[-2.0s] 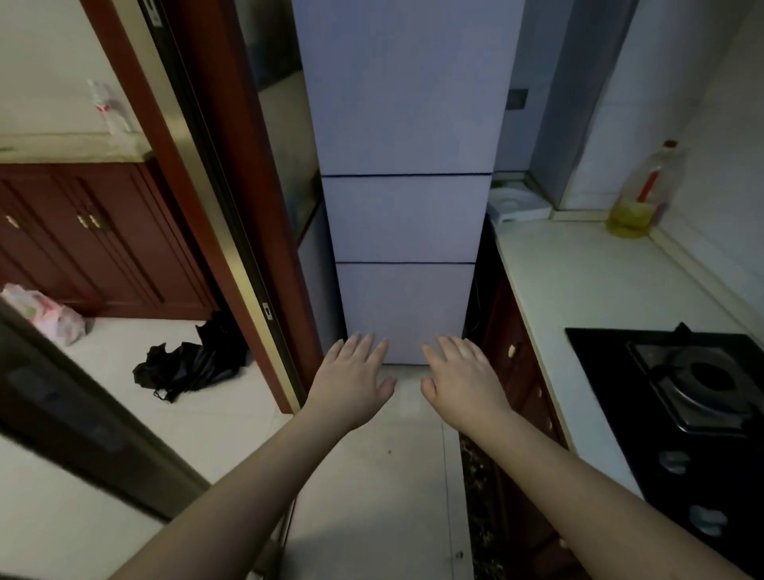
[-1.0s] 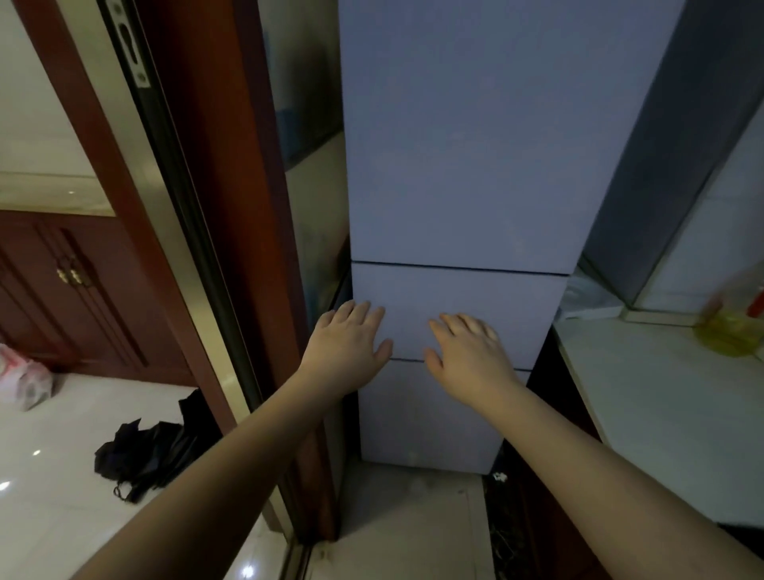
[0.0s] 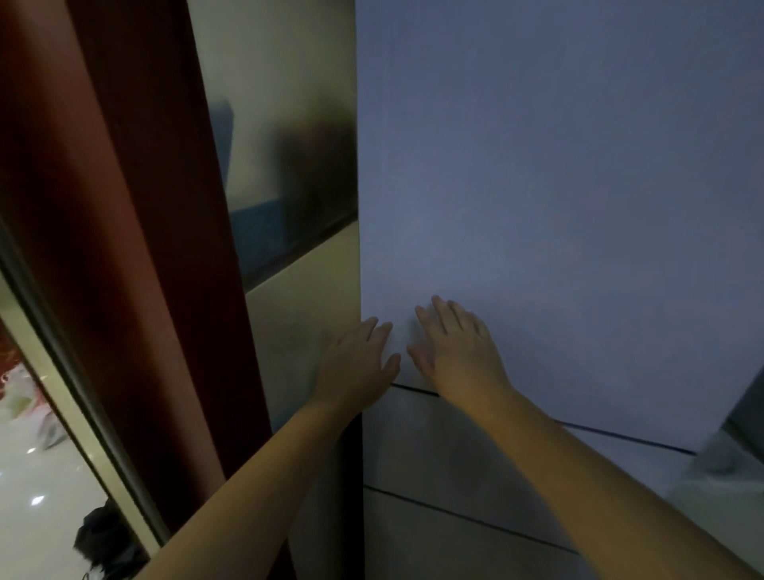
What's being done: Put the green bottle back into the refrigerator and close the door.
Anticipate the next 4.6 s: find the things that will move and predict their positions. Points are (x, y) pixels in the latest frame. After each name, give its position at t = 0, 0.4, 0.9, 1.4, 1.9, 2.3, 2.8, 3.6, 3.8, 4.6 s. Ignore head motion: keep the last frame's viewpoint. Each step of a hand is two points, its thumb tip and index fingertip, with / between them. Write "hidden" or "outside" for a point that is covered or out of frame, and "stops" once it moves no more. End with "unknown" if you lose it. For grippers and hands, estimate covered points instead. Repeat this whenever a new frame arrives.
upper refrigerator door: (555, 179) (555, 179) (542, 191) (545, 191) (618, 207) outside hidden hidden hidden hidden
left hand: (397, 349)/(386, 316) (406, 322)/(369, 294) (395, 308)/(370, 307) (387, 333)/(361, 333) (368, 460)/(347, 461) outside outside unknown
right hand: (411, 344)/(424, 312) (419, 340)/(422, 307) (423, 349)/(420, 307) (420, 374)/(413, 324) (361, 456)/(413, 385) outside unknown

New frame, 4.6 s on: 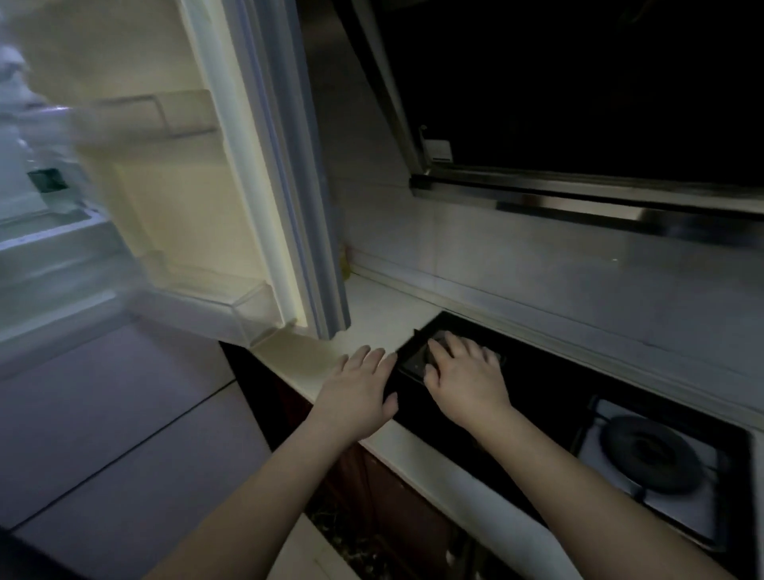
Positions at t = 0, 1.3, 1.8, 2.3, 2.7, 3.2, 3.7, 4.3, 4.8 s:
green bottle with yellow cap: hidden outside outside outside outside outside outside outside (75, 567)
left hand: (398, 388)/(394, 346) outside outside outside outside outside outside outside outside/(125, 572)
right hand: (427, 363)/(430, 336) outside outside outside outside outside/(752, 562) outside/(518, 544) outside/(232, 536) (2, 561)/(55, 499)

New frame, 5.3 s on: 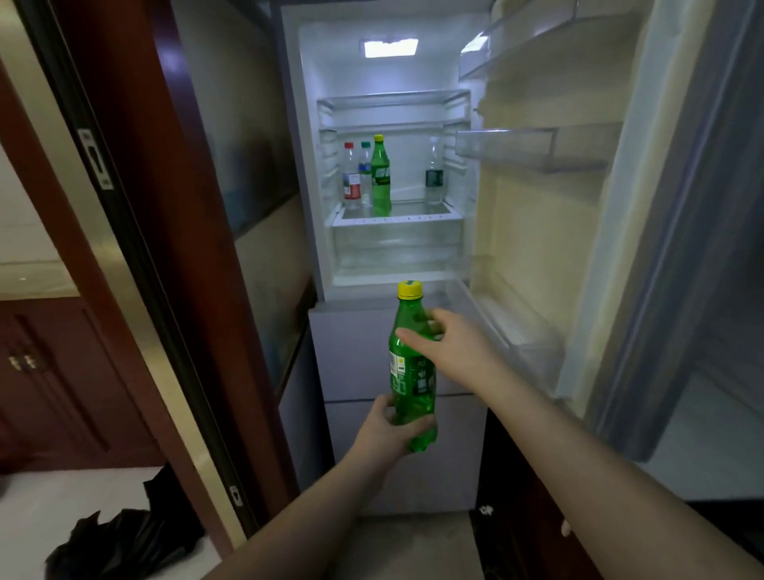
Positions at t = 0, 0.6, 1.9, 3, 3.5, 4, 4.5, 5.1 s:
green bottle with yellow cap: (413, 368) (409, 265) (400, 209) (404, 178) stops
left hand: (436, 417)/(408, 396) (429, 301)/(408, 296) (413, 234)/(403, 231) (413, 201)/(407, 198) (417, 199)/(408, 196) (405, 194)/(398, 191) (388, 214)/(381, 209) (385, 237)/(380, 228)
right hand: (393, 329)/(409, 321) (397, 227)/(407, 225) (390, 181)/(402, 180) (398, 154)/(407, 153) (403, 156)/(413, 155) (413, 163)/(420, 171) (400, 203)/(407, 203) (403, 229)/(404, 217)

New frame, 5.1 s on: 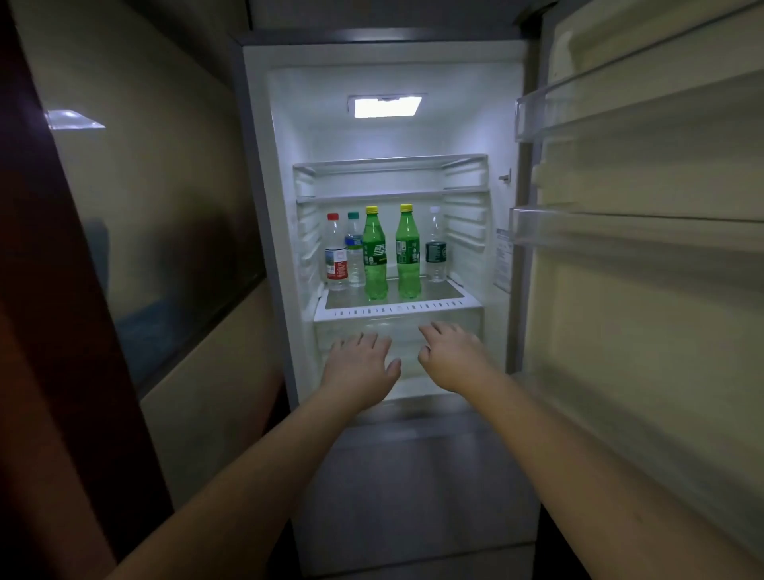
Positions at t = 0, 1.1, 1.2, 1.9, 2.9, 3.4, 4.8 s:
upper refrigerator door: (645, 251) (645, 251) (645, 251) (645, 251) (547, 256) (470, 268) (421, 237)
left hand: (397, 355)/(386, 336) outside/(595, 500) outside/(632, 528) unknown
right hand: (423, 341)/(421, 320) outside/(672, 515) outside/(719, 551) unknown

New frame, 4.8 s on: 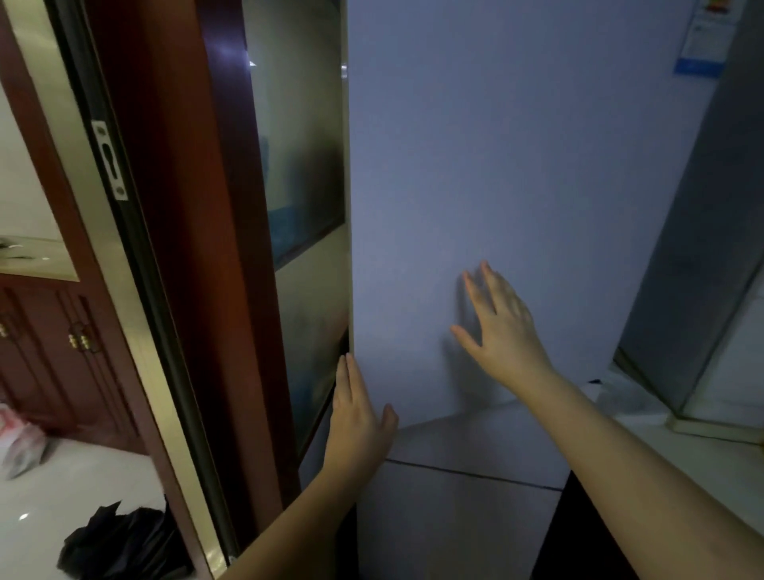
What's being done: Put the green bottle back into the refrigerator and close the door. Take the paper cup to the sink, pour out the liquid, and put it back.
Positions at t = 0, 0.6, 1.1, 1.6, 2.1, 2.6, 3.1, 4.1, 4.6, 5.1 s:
upper refrigerator door: (507, 185) (499, 180) (499, 190) (513, 183) (503, 170) stops
left hand: (393, 400)/(346, 352) (413, 341)/(403, 292) (421, 331)/(407, 288) (423, 311)/(409, 273) (425, 305)/(411, 284) (404, 364)/(394, 325) (424, 453)/(416, 391) unknown
right hand: (454, 326)/(467, 280) (454, 296)/(455, 261) (449, 296)/(451, 260) (445, 296)/(450, 259) (446, 304)/(450, 281) (422, 374)/(431, 341) (474, 478)/(490, 417) unknown

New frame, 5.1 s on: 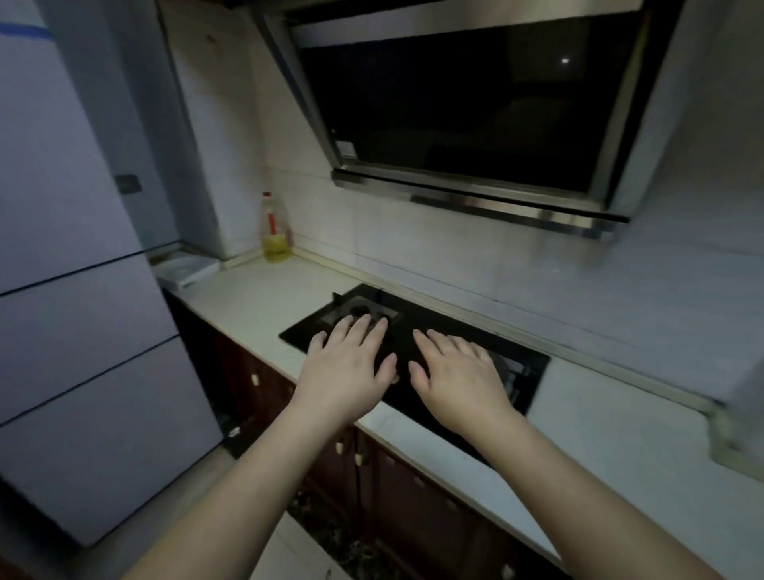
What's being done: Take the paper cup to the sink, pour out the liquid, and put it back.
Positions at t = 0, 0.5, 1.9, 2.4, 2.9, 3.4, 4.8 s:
left hand: (395, 349)/(384, 310) (675, 428)/(652, 374) outside outside outside outside outside
right hand: (410, 358)/(416, 324) (708, 446)/(705, 421) outside outside outside outside outside

